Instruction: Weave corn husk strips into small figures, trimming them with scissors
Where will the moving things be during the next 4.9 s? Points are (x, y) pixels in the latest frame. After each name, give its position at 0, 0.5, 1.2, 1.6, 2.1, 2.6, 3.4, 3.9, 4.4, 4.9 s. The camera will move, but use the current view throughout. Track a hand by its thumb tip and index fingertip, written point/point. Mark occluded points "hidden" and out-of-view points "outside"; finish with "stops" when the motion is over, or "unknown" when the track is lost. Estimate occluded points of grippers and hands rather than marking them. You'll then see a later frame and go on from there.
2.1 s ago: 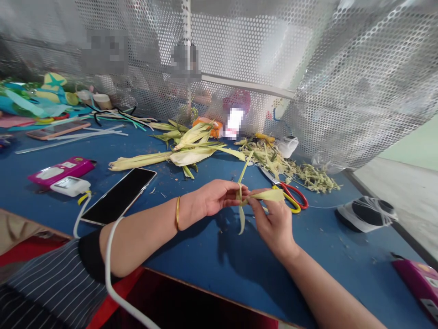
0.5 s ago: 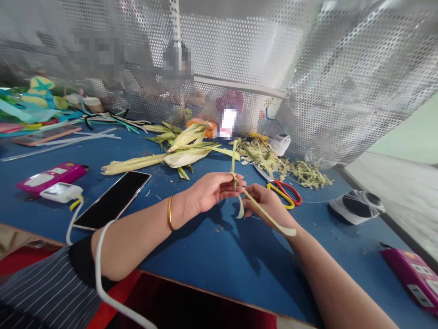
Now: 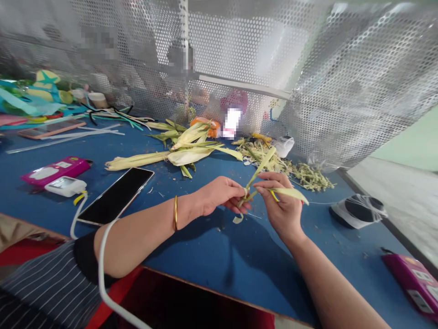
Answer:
knotted pale green corn husk strips: (246, 194) (249, 203) (244, 192) (246, 194) (247, 196) (247, 195) (248, 194) (247, 193) (248, 196) (245, 192)
left hand: (252, 193)/(251, 202) (255, 208)/(252, 217) (245, 189)/(250, 195) (247, 194)/(250, 198) (248, 195)/(250, 199) (250, 194)/(251, 197) (253, 193)/(252, 198) (251, 192)/(253, 198) (248, 192)/(254, 202) (245, 188)/(249, 195)
right hand: (261, 186)/(255, 188) (248, 191)/(261, 207) (257, 187)/(256, 196) (265, 181)/(261, 189) (265, 179)/(256, 181) (254, 188)/(252, 186) (256, 189)/(254, 192) (254, 190)/(248, 191) (254, 192)/(252, 188) (253, 193)/(247, 190)

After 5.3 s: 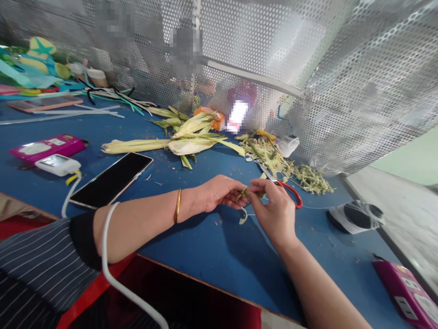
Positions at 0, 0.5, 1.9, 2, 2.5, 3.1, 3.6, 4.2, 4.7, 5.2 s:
knotted pale green corn husk strips: (245, 193) (246, 191) (254, 207) (254, 208) (256, 216) (254, 226) (257, 216) (245, 189) (252, 197) (241, 173)
left hand: (250, 190)/(250, 197) (250, 189)/(251, 195) (256, 211)/(254, 217) (256, 212)/(252, 218) (247, 214)/(240, 218) (250, 226)/(248, 238) (264, 219)/(266, 231) (259, 195)/(249, 200) (263, 204)/(252, 213) (245, 182)/(248, 178)
right hand: (252, 190)/(251, 184) (255, 189)/(254, 189) (254, 183)/(258, 193) (254, 184)/(258, 193) (251, 190)/(257, 199) (254, 183)/(260, 190) (270, 175)/(271, 182) (261, 182)/(255, 180) (262, 178)/(260, 184) (255, 189)/(245, 181)

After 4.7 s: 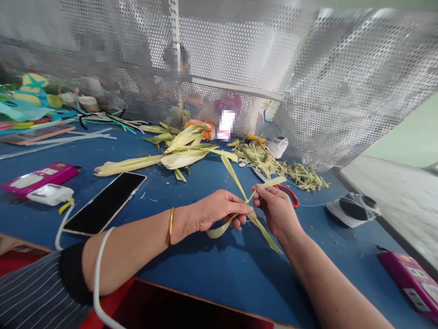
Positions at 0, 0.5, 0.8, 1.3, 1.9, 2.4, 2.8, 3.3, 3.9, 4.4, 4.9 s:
knotted pale green corn husk strips: (247, 204) (233, 181) (234, 183) (236, 182) (235, 182) (237, 182) (238, 187) (240, 190) (243, 197) (245, 200) (244, 207)
left hand: (257, 209)/(249, 219) (239, 189)/(241, 185) (244, 192)/(244, 191) (248, 192)/(246, 187) (243, 185)/(242, 185) (242, 188)/(243, 184) (245, 187)/(240, 195) (241, 183)/(243, 194) (248, 193)/(252, 203) (246, 197)/(251, 206) (250, 212)/(247, 226)
right hand: (254, 184)/(254, 189) (249, 195)/(238, 188) (245, 200)/(235, 201) (244, 200)/(240, 204) (240, 209)/(242, 222) (254, 192)/(253, 176) (243, 196)/(249, 209) (245, 195)/(246, 208) (247, 189)/(246, 196) (250, 188)/(251, 197) (241, 198)/(239, 201)

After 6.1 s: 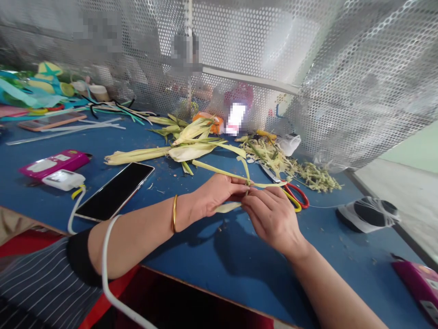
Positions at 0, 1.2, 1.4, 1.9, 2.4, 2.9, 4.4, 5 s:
knotted pale green corn husk strips: (248, 184) (250, 185) (249, 179) (248, 185) (249, 190) (249, 201) (253, 209) (249, 192)
left hand: (256, 192)/(256, 189) (253, 187)/(248, 181) (250, 183)/(248, 177) (250, 186)/(252, 190) (256, 181)/(248, 196) (254, 204)/(250, 210) (263, 211)/(258, 219) (258, 186)/(254, 200)
right hand: (246, 202)/(242, 207) (244, 209)/(236, 211) (255, 193)/(253, 184) (251, 193)/(251, 204) (260, 181)/(256, 185) (252, 186)/(261, 205) (256, 184)/(265, 194) (254, 183)/(255, 198)

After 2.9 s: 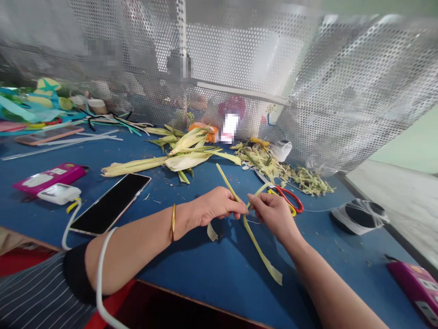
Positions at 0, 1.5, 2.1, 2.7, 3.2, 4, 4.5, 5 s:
knotted pale green corn husk strips: (244, 208) (249, 216) (244, 199) (239, 190) (241, 194) (243, 190) (256, 199) (251, 204)
left hand: (249, 211)/(246, 216) (258, 218)/(253, 226) (252, 193)/(250, 207) (239, 181)/(244, 191) (242, 193)/(244, 193) (244, 190)/(243, 188) (238, 180)/(232, 176) (255, 213)/(247, 225)
right hand: (247, 193)/(257, 212) (250, 191)/(260, 201) (248, 190)/(250, 205) (251, 194)/(250, 202) (243, 208)/(251, 219) (250, 190)/(247, 195) (268, 180)/(263, 190) (248, 197)/(247, 201)

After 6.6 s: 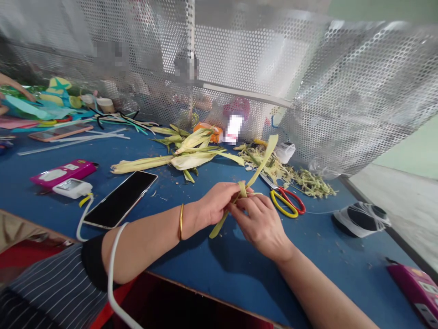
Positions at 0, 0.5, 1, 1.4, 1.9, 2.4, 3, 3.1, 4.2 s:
knotted pale green corn husk strips: (242, 190) (247, 194) (248, 195) (250, 193) (242, 185) (243, 186) (253, 195) stops
left hand: (249, 188)/(251, 193) (256, 186)/(256, 198) (256, 190)/(252, 201) (256, 197)/(255, 204) (244, 185)/(244, 194) (247, 182)/(246, 193) (258, 193)/(248, 207) (257, 194)/(248, 203) (253, 197)/(248, 194)
right hand: (239, 209)/(228, 206) (260, 191)/(258, 195) (253, 195)/(255, 201) (253, 192)/(257, 202) (253, 193)/(255, 194) (254, 195)/(248, 191) (259, 192)/(257, 198) (255, 191)/(256, 198) (250, 189)/(258, 208)

